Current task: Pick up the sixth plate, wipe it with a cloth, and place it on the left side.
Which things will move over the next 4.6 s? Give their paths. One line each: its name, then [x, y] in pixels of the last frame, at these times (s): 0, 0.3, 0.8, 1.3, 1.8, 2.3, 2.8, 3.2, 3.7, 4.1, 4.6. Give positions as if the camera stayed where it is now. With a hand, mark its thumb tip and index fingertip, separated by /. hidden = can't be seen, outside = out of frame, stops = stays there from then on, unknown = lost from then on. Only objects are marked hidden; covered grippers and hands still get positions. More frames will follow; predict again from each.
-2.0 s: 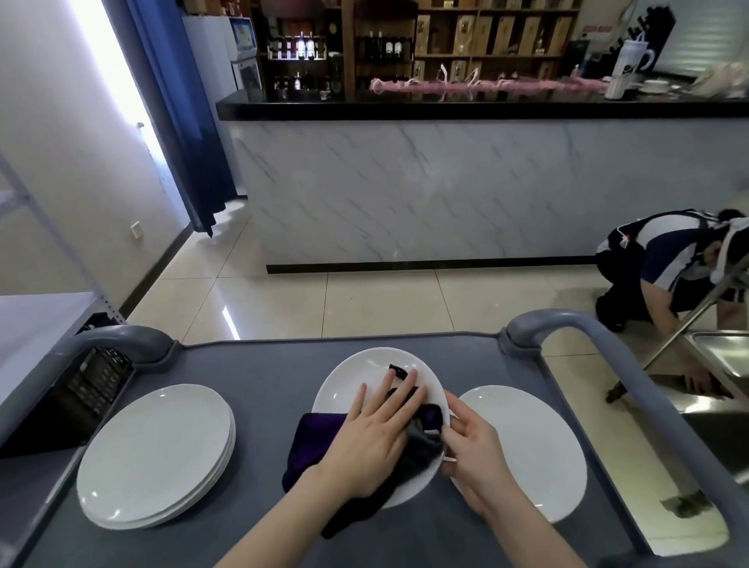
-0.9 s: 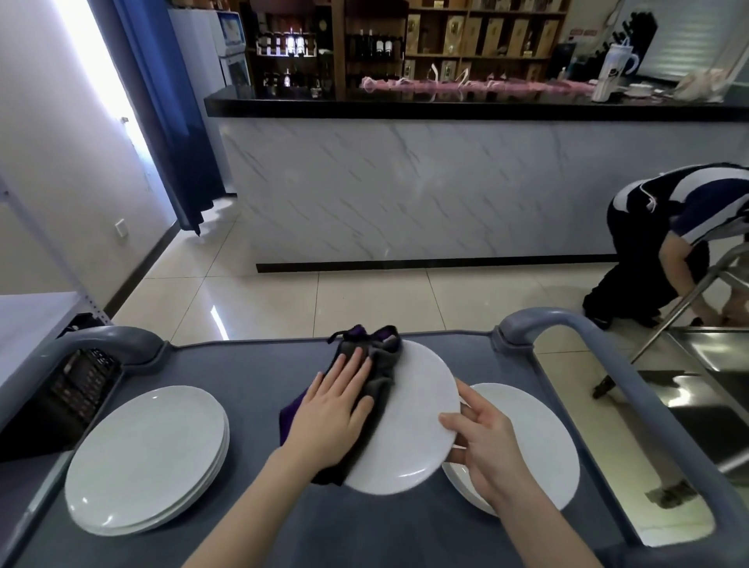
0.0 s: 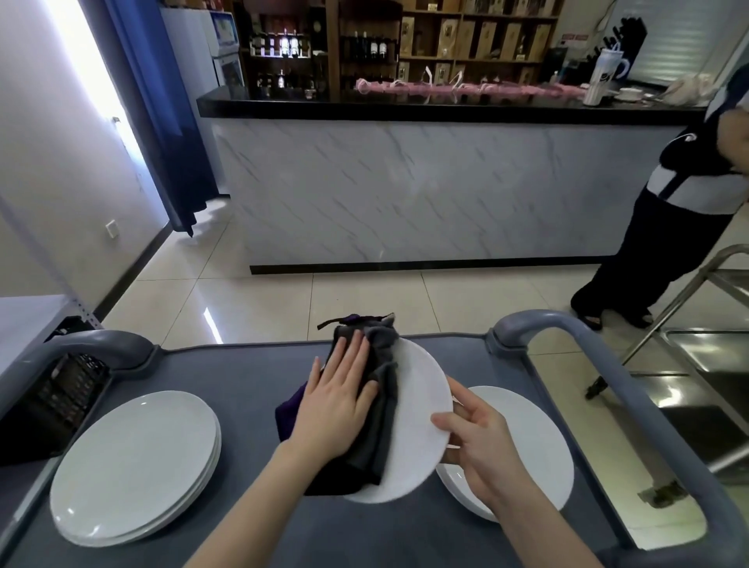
white round plate: [384, 420] [395, 411] [358, 409] [398, 450] [408, 449] [397, 436] [405, 436] [392, 405] [398, 448] [383, 406] [394, 448]
dark gray and purple cloth: [342, 410] [344, 442] [362, 427] [371, 432] [351, 448] [348, 442] [344, 456] [357, 430] [341, 456] [358, 447] [348, 453]
left hand: [371, 377]/[363, 334] [352, 435]/[338, 385] [391, 405]/[397, 358] [374, 388]/[369, 358] [375, 414]/[374, 378] [364, 387]/[354, 370] [362, 403]/[344, 392] [348, 360]/[339, 355] [373, 404]/[354, 384] [328, 378]/[322, 375] [371, 391]/[355, 376]
right hand: [431, 422]/[423, 377] [441, 416]/[436, 371] [411, 407]/[402, 369] [436, 423]/[401, 381] [414, 407]/[381, 381] [412, 372]/[409, 386] [418, 369]/[425, 386] [447, 351]/[439, 373] [383, 387]/[388, 379] [454, 363]/[440, 385] [409, 374]/[405, 387]

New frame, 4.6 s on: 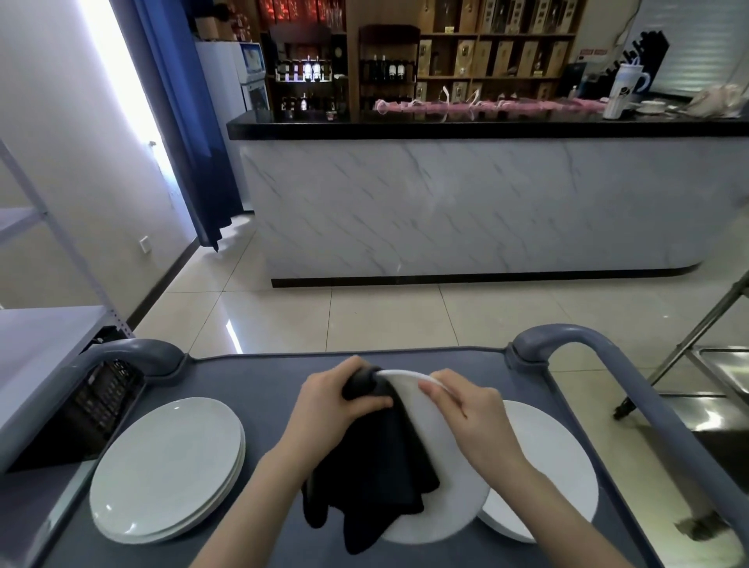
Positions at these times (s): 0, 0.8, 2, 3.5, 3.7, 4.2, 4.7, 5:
white round plate: [413, 457] [416, 473] [390, 422] [393, 397] [391, 416] [389, 409] [407, 461] [390, 394]
dark gray and purple cloth: [369, 460] [364, 480] [358, 461] [376, 465] [340, 454] [362, 467] [355, 471] [365, 459]
left hand: [391, 401]/[375, 385] [389, 424]/[371, 403] [343, 395]/[327, 399] [345, 392]/[336, 402] [348, 392]/[339, 380] [340, 390]/[334, 385] [379, 414]/[365, 395] [342, 389]/[331, 386]
right hand: [428, 384]/[424, 397] [395, 397]/[407, 402] [446, 366]/[440, 366] [463, 360]/[465, 396] [429, 361]/[432, 349] [447, 358]/[462, 401] [390, 383]/[416, 403] [451, 340]/[472, 383]

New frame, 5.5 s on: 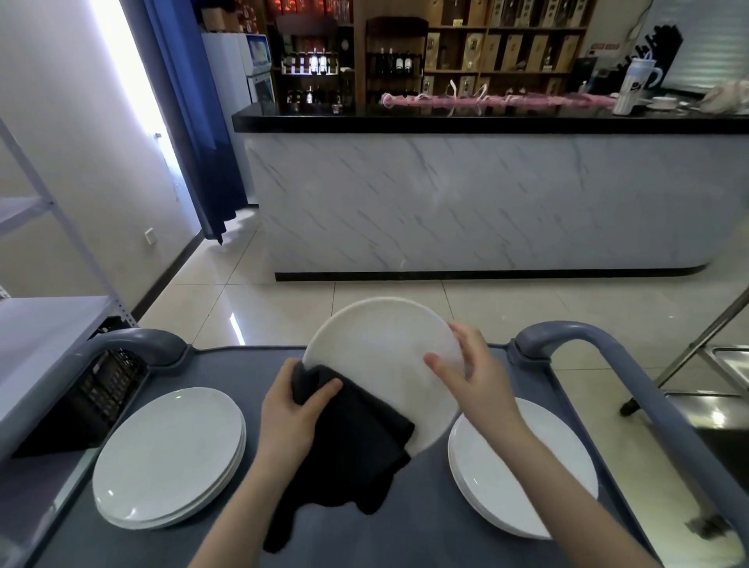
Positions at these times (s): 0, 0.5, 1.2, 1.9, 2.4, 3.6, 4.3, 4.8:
white round plate: [383, 383] [387, 408] [397, 376] [388, 367] [402, 386] [403, 408] [353, 392] [244, 417]
dark gray and purple cloth: [341, 447] [337, 461] [359, 437] [388, 439] [373, 439] [357, 439] [356, 481] [356, 481]
left hand: [338, 383]/[321, 384] [340, 383]/[331, 371] [365, 404]/[366, 381] [408, 439]/[388, 353] [382, 393]/[376, 342] [392, 380]/[386, 338] [298, 366]/[294, 343] [183, 443]/[159, 407]
right hand: [424, 354]/[434, 334] [428, 341]/[455, 378] [369, 361]/[392, 356] [403, 383]/[384, 371] [419, 387]/[401, 367] [414, 408]/[397, 384] [376, 443]/[345, 402] [282, 422]/[287, 379]

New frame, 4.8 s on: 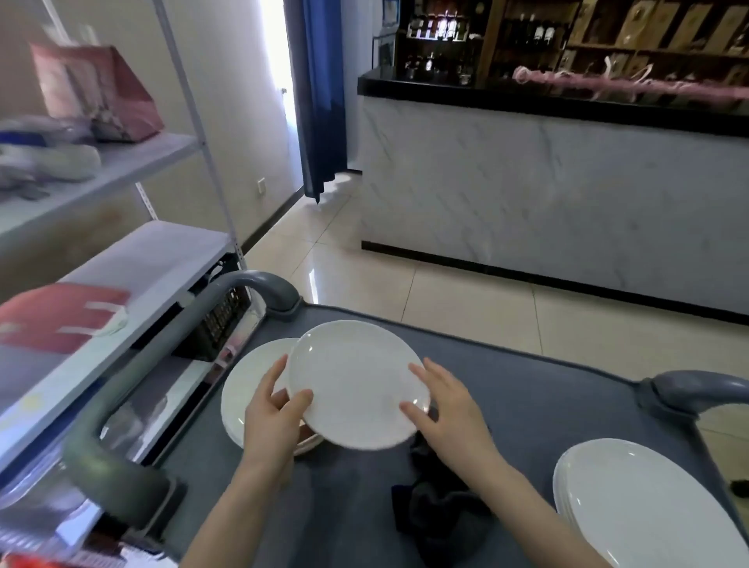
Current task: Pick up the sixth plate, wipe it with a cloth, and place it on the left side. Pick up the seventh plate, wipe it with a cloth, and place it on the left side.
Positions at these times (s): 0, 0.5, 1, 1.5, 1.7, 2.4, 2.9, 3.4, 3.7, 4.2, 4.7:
white round plate: [357, 384] [292, 390] [290, 399] [277, 393] stops
white round plate: [655, 523] [655, 523] [655, 523] [655, 523] [655, 523] [618, 523] [607, 520] [566, 475] [539, 466] [531, 477] [512, 449]
dark gray and purple cloth: [442, 498] [442, 498] [442, 498] [442, 498] [442, 498] [442, 498] [442, 498] [442, 498] [442, 498] [449, 474] [478, 457]
left hand: [308, 395]/[291, 355] [237, 393]/[229, 364] [227, 407]/[219, 377] [277, 384]/[287, 366] [383, 392]/[396, 383] [596, 506]/[590, 462] [577, 506]/[576, 470] [526, 470]/[530, 435] [458, 424]/[454, 403] [440, 410]/[439, 406] [537, 483]/[545, 457]
right hand: [401, 403]/[408, 361] [339, 405]/[343, 373] [333, 408]/[337, 379] [387, 397]/[387, 382] [469, 414]/[467, 400] [724, 564]/[741, 525] outside/[737, 532] [661, 504]/[677, 465] [619, 488]/[632, 454] [602, 492]/[614, 455] [578, 471]/[573, 445]

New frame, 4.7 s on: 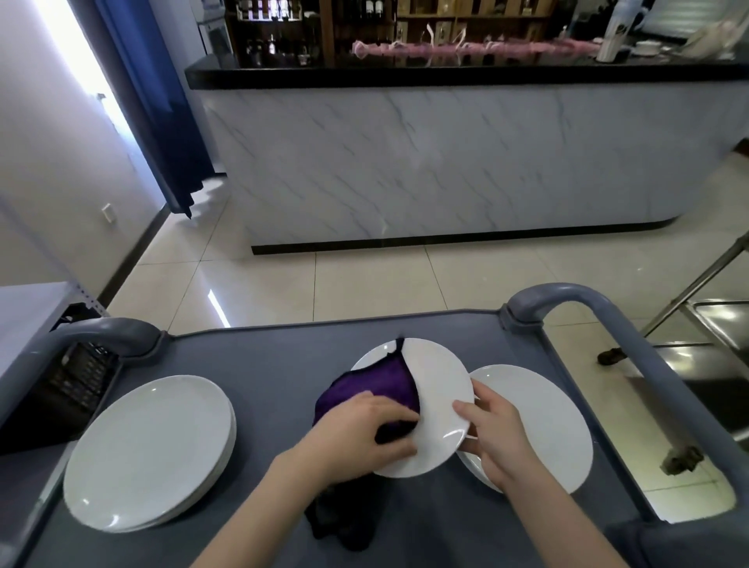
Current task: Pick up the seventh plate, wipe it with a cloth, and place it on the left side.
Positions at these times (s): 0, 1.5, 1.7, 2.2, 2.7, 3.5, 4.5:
white round plate: [408, 408] [402, 375] [385, 388] [413, 416] [434, 430] [418, 445] [413, 402]
dark gray and purple cloth: [360, 433] [381, 432] [378, 434] [372, 462] [384, 465] [366, 475] [373, 467]
left hand: [414, 436]/[420, 409] [424, 429]/[436, 378] [420, 398]/[437, 351] [365, 379]/[369, 350] [374, 382]/[378, 384] [393, 379]/[398, 362] [351, 352]/[351, 371]
right hand: [452, 408]/[442, 388] [455, 393]/[449, 359] [438, 400]/[428, 366] [465, 399]/[449, 365] [457, 372]/[440, 354] [426, 375]/[422, 380] [479, 353]/[467, 361]

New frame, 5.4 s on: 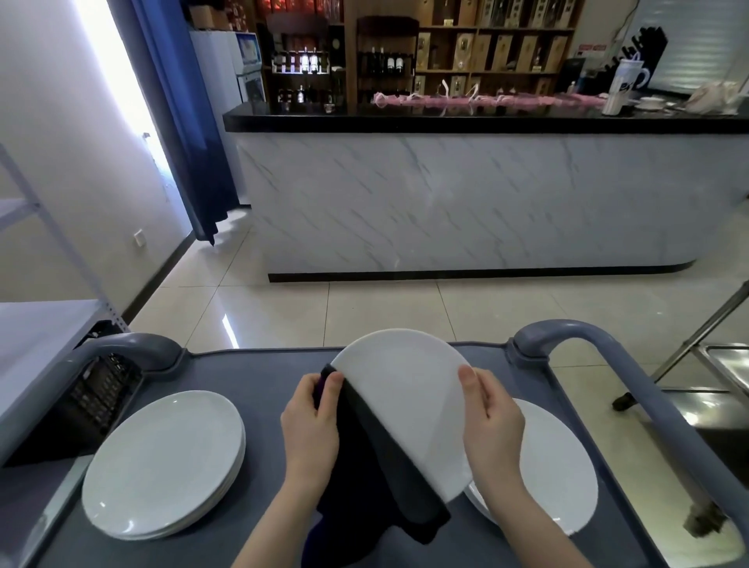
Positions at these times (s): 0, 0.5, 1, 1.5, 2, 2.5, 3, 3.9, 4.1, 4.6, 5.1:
white round plate: [401, 419] [404, 457] [398, 414] [404, 434] [409, 456] [396, 418] [398, 448] [381, 417] [377, 421] [393, 457] [386, 425]
dark gray and purple cloth: [365, 475] [358, 477] [359, 483] [340, 470] [345, 470] [358, 480] [334, 471] [337, 477] [330, 475] [332, 481] [329, 473]
left hand: [332, 372]/[336, 397] [365, 376]/[357, 393] [327, 384]/[333, 402] [347, 364]/[349, 380] [366, 380]/[363, 388] [320, 378]/[327, 409] [349, 376]/[348, 389] [314, 386]/[323, 396] [304, 385]/[314, 394] [335, 397]/[339, 407] [320, 378]/[325, 387]
right hand: [464, 369]/[454, 390] [431, 380]/[427, 397] [463, 371]/[459, 391] [427, 360]/[460, 395] [419, 380]/[446, 410] [453, 371]/[460, 415] [409, 368]/[403, 381] [443, 363]/[426, 374] [429, 366]/[423, 376] [393, 374]/[409, 398] [423, 358]/[433, 388]

